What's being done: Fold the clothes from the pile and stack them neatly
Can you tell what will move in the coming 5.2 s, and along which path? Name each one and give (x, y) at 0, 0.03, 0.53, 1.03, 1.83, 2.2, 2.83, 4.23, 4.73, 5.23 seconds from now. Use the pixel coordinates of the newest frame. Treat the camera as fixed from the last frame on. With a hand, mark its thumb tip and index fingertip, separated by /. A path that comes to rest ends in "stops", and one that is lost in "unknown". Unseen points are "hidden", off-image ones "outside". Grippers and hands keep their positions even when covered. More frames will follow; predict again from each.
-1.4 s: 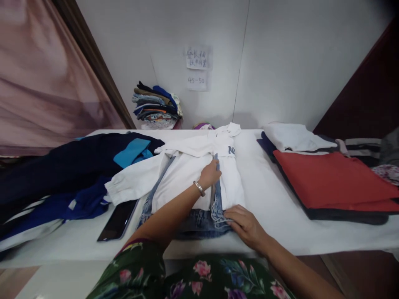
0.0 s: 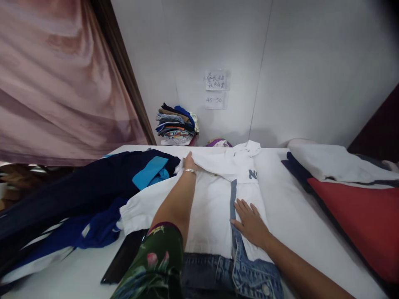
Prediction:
white jacket with denim trim: (215, 203) (216, 203) (217, 204) (218, 203) (217, 206) (225, 205) (225, 204) (219, 209) (217, 207) (217, 206)
left hand: (193, 149)/(195, 150) (192, 148)/(194, 148) (184, 140)/(189, 136) (230, 255)/(244, 260) (214, 249)/(228, 251) (224, 184)/(224, 187) unknown
right hand: (232, 221)/(233, 204) (232, 221)/(233, 204) (243, 186)/(238, 181) unknown

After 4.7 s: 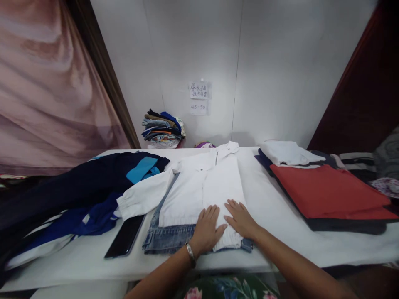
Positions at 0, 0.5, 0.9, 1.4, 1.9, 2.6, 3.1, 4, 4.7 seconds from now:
left hand: (225, 226)/(222, 210) (224, 228)/(221, 211) (225, 232)/(222, 211) (225, 231)/(221, 211) (223, 235)/(223, 212) (225, 226)/(221, 210) (224, 222)/(223, 209) (214, 170)/(211, 172) (218, 175)/(215, 170)
right hand: (225, 217)/(223, 204) (229, 174)/(232, 166) (219, 165)/(222, 162) (220, 163)/(224, 159) (221, 163)/(224, 161) (226, 206)/(227, 198) (233, 219)/(231, 208) (234, 170)/(237, 166) (221, 168)/(224, 162)

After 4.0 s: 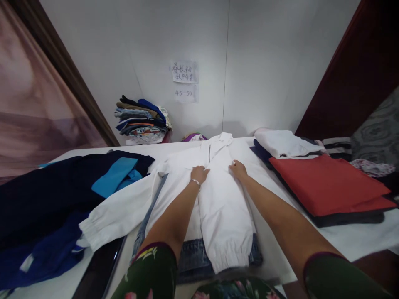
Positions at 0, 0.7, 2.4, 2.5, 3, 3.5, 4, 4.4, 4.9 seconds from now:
white jacket with denim trim: (202, 195) (204, 195) (201, 201) (201, 202) (194, 220) (193, 217) (195, 210) (196, 206) (216, 200)
left hand: (208, 169)/(205, 170) (213, 174)/(209, 168) (93, 199)/(94, 201) (90, 193)/(92, 195) (177, 127)/(177, 128) (169, 181)/(175, 171) (155, 198)/(152, 186) (154, 226)/(149, 219) (218, 223)/(213, 210)
right hand: (230, 166)/(233, 161) (216, 165)/(219, 157) (219, 201)/(219, 190) (219, 201)/(219, 190) (192, 173)/(195, 147) (171, 161)/(168, 157) (196, 127)/(191, 118) (222, 100)/(218, 94) (261, 91)/(259, 89)

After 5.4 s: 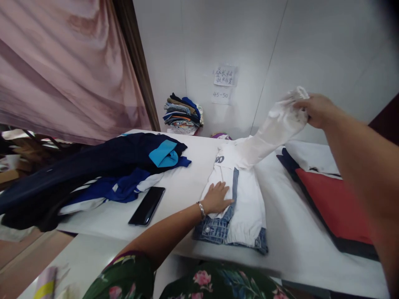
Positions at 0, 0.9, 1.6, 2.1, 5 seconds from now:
white jacket with denim trim: (236, 189) (233, 185) (233, 183) (232, 185) (260, 199)
left hand: (233, 200)/(229, 187) (202, 199)/(205, 196) (210, 208)/(200, 194) (211, 202)/(213, 193) (206, 174)/(211, 168)

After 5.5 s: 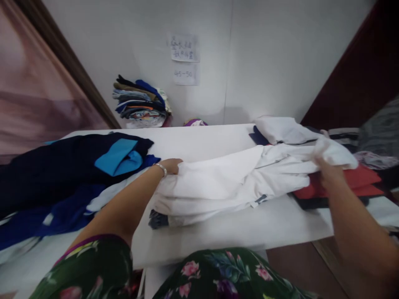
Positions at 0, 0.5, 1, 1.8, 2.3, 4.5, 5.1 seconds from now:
white jacket with denim trim: (237, 180) (241, 180) (245, 177) (243, 178) (246, 176) (212, 184) (207, 182)
left hand: (180, 171)/(184, 162) (154, 185)/(150, 180) (164, 197)/(153, 191) (160, 174)/(162, 173) (168, 186)/(171, 184) unknown

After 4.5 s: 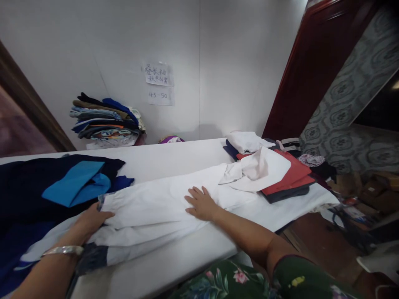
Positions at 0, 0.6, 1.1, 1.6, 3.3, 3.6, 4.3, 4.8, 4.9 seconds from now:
white jacket with denim trim: (193, 198) (189, 197) (188, 200) (173, 206) (178, 205) (173, 205) (170, 206) stops
right hand: (186, 211)/(184, 197) (265, 175)/(269, 164) (276, 161)/(279, 161) (208, 182)/(199, 172) (243, 199)/(241, 186) (241, 194)/(241, 186) (242, 205)/(228, 193) (230, 209)/(222, 199) (231, 209)/(226, 194)

